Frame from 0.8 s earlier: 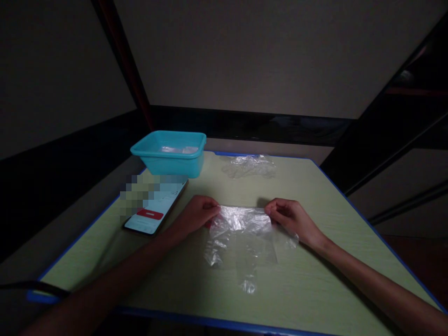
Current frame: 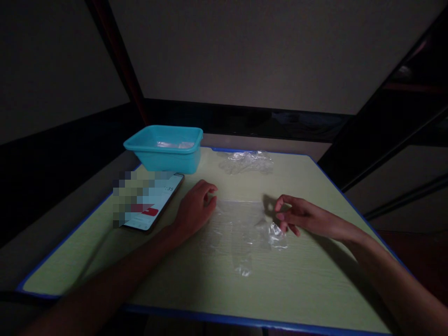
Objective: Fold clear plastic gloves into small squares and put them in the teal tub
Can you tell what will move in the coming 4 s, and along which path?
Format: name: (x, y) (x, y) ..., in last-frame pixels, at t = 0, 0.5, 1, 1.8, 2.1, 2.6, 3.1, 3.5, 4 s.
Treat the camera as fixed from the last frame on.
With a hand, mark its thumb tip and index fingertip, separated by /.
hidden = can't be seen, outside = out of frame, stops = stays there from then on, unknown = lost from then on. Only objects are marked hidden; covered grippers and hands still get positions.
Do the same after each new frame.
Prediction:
clear plastic glove: (244, 233) (241, 234) (242, 234) (242, 235) (241, 235) (241, 234) (241, 234) (237, 229) (237, 211)
left hand: (211, 198)/(216, 194) (210, 199)/(215, 200) (211, 199)/(215, 202) (237, 227)/(242, 204) (240, 235)/(238, 207) (217, 210)/(220, 190) (214, 207)/(220, 186) (219, 193)/(221, 176) (235, 182)/(241, 169)
right hand: (276, 216)/(277, 214) (286, 259)/(288, 254) (275, 231)/(268, 231) (244, 232)/(235, 205) (244, 240)/(238, 206) (269, 213)/(253, 197) (271, 211)/(256, 204) (272, 220)/(257, 210) (277, 224)/(264, 215)

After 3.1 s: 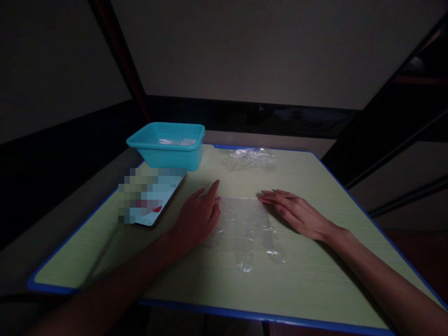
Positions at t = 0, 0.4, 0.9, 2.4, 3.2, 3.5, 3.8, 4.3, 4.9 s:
clear plastic glove: (244, 230) (240, 225) (240, 207) (250, 227) (260, 229) (258, 232) stops
left hand: (217, 203)/(223, 182) (221, 189)/(223, 172) (238, 179)/(244, 165) (258, 314)/(272, 291) (247, 274)/(258, 268) (235, 272)/(248, 269) (241, 268)/(249, 267) (237, 267)/(247, 262) (235, 266)/(246, 263)
right hand: (274, 207)/(259, 200) (275, 216)/(260, 206) (280, 220)/(266, 211) (297, 222)/(275, 210) (309, 246)/(292, 247) (308, 277)/(298, 281) (304, 278)/(299, 283) (305, 272)/(289, 276) (299, 273)/(297, 281)

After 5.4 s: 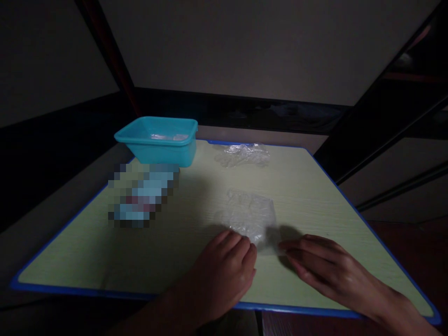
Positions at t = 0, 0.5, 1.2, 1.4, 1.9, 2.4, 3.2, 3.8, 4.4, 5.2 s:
clear plastic glove: (249, 222) (249, 221) (254, 229) (254, 230) (256, 222) (252, 219) (249, 218) (249, 219) (252, 219) (256, 218)
left hand: (252, 265)/(253, 256) (253, 253)/(253, 253) (239, 259)/(244, 241) (229, 252)/(237, 251) (233, 225)/(239, 222) (229, 226)/(230, 200) (218, 223)/(226, 202) (219, 225)/(226, 195) (219, 224)/(225, 197) (280, 260)/(283, 225)
right hand: (298, 261)/(282, 257) (285, 254)/(275, 254) (294, 257)/(278, 255) (294, 254)/(283, 260) (275, 211)/(280, 224) (273, 210)/(276, 220) (274, 211)/(277, 221) (276, 212)/(270, 204) (285, 209)/(280, 200) (310, 225)/(305, 236)

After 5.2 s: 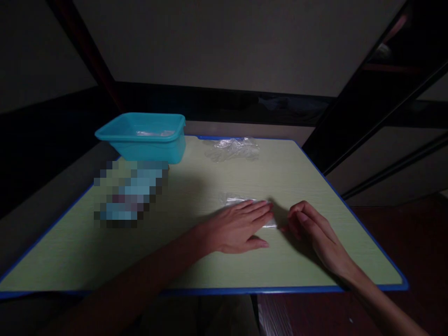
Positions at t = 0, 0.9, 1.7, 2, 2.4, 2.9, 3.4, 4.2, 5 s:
left hand: (269, 246)/(272, 215) (267, 249)/(276, 221) (273, 247)/(263, 206) (277, 257)/(259, 205) unknown
right hand: (295, 212)/(291, 222) (296, 208)/(291, 221) (262, 230)/(258, 199) (254, 242)/(257, 203) (255, 243)/(257, 204) (256, 242)/(260, 206) (253, 239)/(257, 202) (253, 240)/(256, 203) (274, 232)/(261, 209)

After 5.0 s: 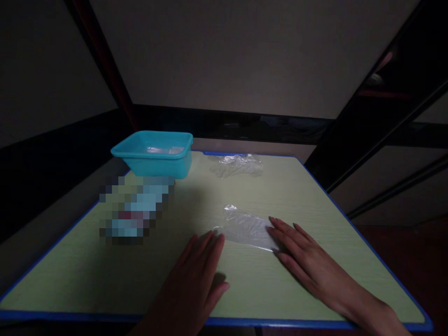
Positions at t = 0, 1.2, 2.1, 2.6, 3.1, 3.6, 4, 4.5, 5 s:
clear plastic glove: (246, 230) (230, 249) (230, 249) stops
left hand: (222, 277)/(229, 238) (217, 288)/(223, 239) (218, 324)/(230, 263) (216, 335)/(234, 273) outside/(235, 273) (216, 297)/(223, 244) unknown
right hand: (279, 254)/(265, 229) (260, 283)/(248, 275) (260, 282)/(258, 289) (259, 277)/(261, 285) (263, 325)/(240, 276) (264, 321)/(239, 275) unknown

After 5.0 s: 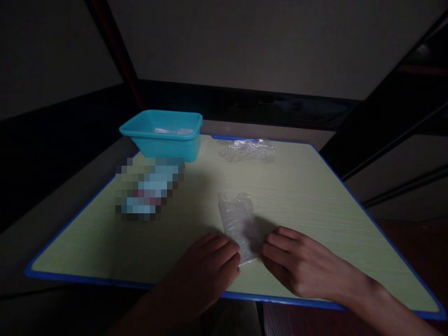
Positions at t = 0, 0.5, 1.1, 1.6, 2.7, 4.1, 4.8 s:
clear plastic glove: (239, 229) (242, 229) (242, 232) (244, 241) (244, 221) (238, 222) (236, 222)
left hand: (235, 263)/(238, 268) (241, 261)/(244, 263) (245, 269)/(247, 266) (226, 266)/(237, 246) (212, 247)/(215, 217) (239, 267)/(242, 226) (239, 273)/(238, 224)
right hand: (262, 259)/(271, 270) (264, 254)/(271, 267) (263, 259)/(250, 248) (264, 263)/(249, 253) (249, 220)/(256, 223) (239, 259)/(233, 219) (239, 271)/(233, 222)

